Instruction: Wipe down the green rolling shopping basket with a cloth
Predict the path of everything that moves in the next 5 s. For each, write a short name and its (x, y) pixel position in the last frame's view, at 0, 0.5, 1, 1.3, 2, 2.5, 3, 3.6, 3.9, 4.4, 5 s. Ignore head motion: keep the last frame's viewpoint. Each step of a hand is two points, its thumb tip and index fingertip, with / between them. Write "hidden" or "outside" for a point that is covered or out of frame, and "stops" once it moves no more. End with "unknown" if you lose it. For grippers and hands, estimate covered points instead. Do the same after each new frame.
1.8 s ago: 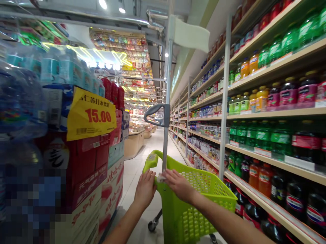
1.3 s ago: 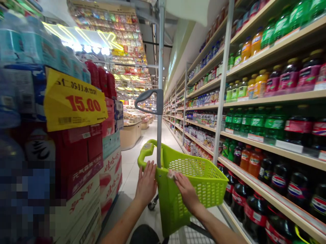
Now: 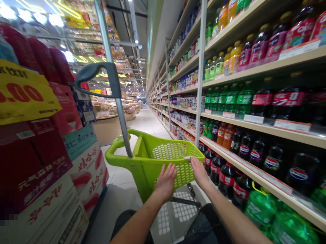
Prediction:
green rolling shopping basket: (159, 166) (159, 166) (156, 166) (156, 164) (155, 164) (150, 160) (146, 164) (145, 166) (147, 167) (147, 166) (143, 169)
small whitish cloth: (188, 159) (172, 158) (188, 157) (160, 162) (158, 158) (157, 155) (170, 150) (161, 145) (154, 148) (165, 145) (151, 145)
left hand: (173, 183)/(176, 169) (141, 172)/(146, 159) (138, 173)/(143, 160) (128, 170)/(134, 158) (126, 162)/(125, 157) (147, 163)/(144, 152) (148, 162)/(150, 147) (149, 163)/(153, 147) (145, 163)/(147, 147) (142, 164)/(146, 148) (151, 149)/(151, 138)
right hand: (196, 168)/(190, 161) (177, 164)/(170, 155) (193, 162)/(185, 156) (172, 169)/(162, 160) (161, 164)/(154, 154) (162, 161)/(156, 149) (176, 152)/(169, 145) (169, 155)/(159, 143) (163, 155)/(152, 145) (169, 151)/(160, 144) (154, 149)/(152, 134)

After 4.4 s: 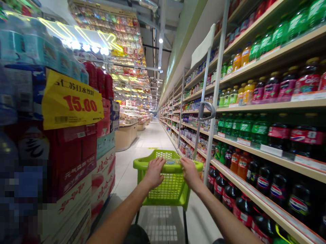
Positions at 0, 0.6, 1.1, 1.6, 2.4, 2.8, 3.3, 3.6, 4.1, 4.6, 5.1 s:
small whitish cloth: (182, 161) (172, 159) (175, 163) (161, 163) (158, 164) (138, 161) (142, 155) (148, 160) (170, 163) (173, 161) (179, 161)
left hand: (161, 176)/(166, 161) (173, 163)/(172, 153) (174, 166)/(175, 161) (158, 169)/(162, 162) (152, 167)/(155, 161) (137, 163)/(137, 158) (145, 154)/(144, 151) (148, 160)/(149, 156) (166, 168)/(169, 161) (171, 166)/(173, 160) (181, 166)/(182, 159)
right hand: (186, 168)/(178, 160) (173, 164)/(174, 149) (186, 175)/(186, 160) (192, 175)/(187, 164) stops

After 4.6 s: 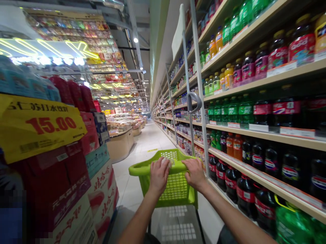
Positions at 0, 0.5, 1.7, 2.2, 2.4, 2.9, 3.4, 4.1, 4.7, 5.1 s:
small whitish cloth: (167, 162) (173, 160) (149, 164) (139, 165) (152, 165) (161, 165) (168, 161) (161, 163) (144, 166) (148, 165)
left hand: (165, 167)/(167, 161) (176, 165)/(176, 158) (153, 167)/(152, 159) (143, 170)/(142, 162) (150, 172)/(151, 163) (159, 171)/(160, 163) (168, 166)/(169, 159) (160, 169)/(162, 162) (143, 171)/(144, 163) (147, 171)/(148, 163)
right hand: (188, 173)/(181, 162) (190, 173)/(183, 162) (193, 172)/(185, 162) (193, 172)/(186, 162) stops

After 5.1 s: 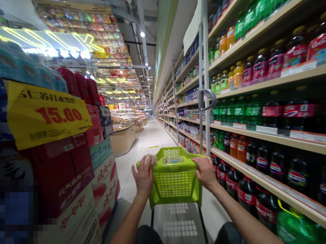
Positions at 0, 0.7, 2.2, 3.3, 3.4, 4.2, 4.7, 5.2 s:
small whitish cloth: (152, 160) (149, 157) (195, 156) (197, 155) (189, 158) (185, 163) (192, 161) (191, 158)
left hand: (151, 166)/(152, 158) (150, 164)/(151, 156) (167, 171)/(166, 159) (168, 173)/(166, 160) stops
right hand: (198, 169)/(191, 160) (199, 169)/(192, 160) (196, 160)/(191, 154) (198, 159)/(193, 154) (191, 162)/(186, 156) (188, 162)/(184, 157) (196, 168)/(189, 161) (195, 164)/(188, 159)

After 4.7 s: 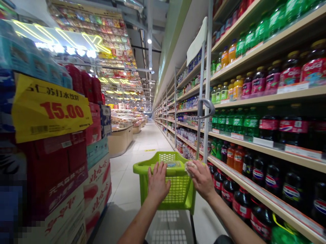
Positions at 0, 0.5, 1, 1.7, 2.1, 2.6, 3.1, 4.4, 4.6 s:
small whitish cloth: (190, 167) (190, 165) (190, 164) (199, 162) (193, 163) (194, 162) (184, 165) (183, 164) (191, 163)
left hand: (167, 179)/(167, 164) (167, 179)/(166, 164) (166, 179)/(165, 164) (166, 180)/(165, 164) (165, 180)/(164, 164) (165, 180)/(164, 164) (166, 180)/(164, 164) (174, 182)/(171, 164) (174, 182)/(173, 164)
right hand: (194, 175)/(187, 168) (192, 171)/(186, 165) (192, 168)/(187, 163) (199, 167)/(195, 163) (194, 170)/(189, 166) (195, 168)/(191, 164) (183, 173)/(181, 166) (188, 170)/(183, 161) (193, 168)/(188, 159)

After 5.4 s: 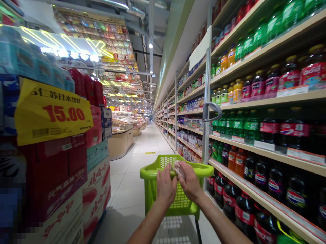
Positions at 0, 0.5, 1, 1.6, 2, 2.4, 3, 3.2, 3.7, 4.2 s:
small whitish cloth: (178, 168) (173, 168) (179, 170) (169, 172) (171, 170) (173, 169) (171, 172) (150, 170) (148, 168) (152, 168)
left hand: (173, 177)/(172, 164) (169, 174)/(173, 165) (175, 174)/(180, 168) (167, 178)/(170, 171) (166, 174)/(170, 167) (175, 176)/(177, 169) (170, 177)/(173, 171) (152, 174)/(155, 166) (151, 172)/(153, 163) (152, 171)/(156, 166)
right hand: (183, 172)/(181, 160) (189, 168)/(188, 158) (187, 172)/(185, 163) (189, 173)/(186, 162) (187, 174)/(186, 164) (188, 173)/(185, 163) (189, 173)/(187, 163) (189, 173)/(187, 162) (191, 173)/(189, 162) (193, 173)/(192, 163)

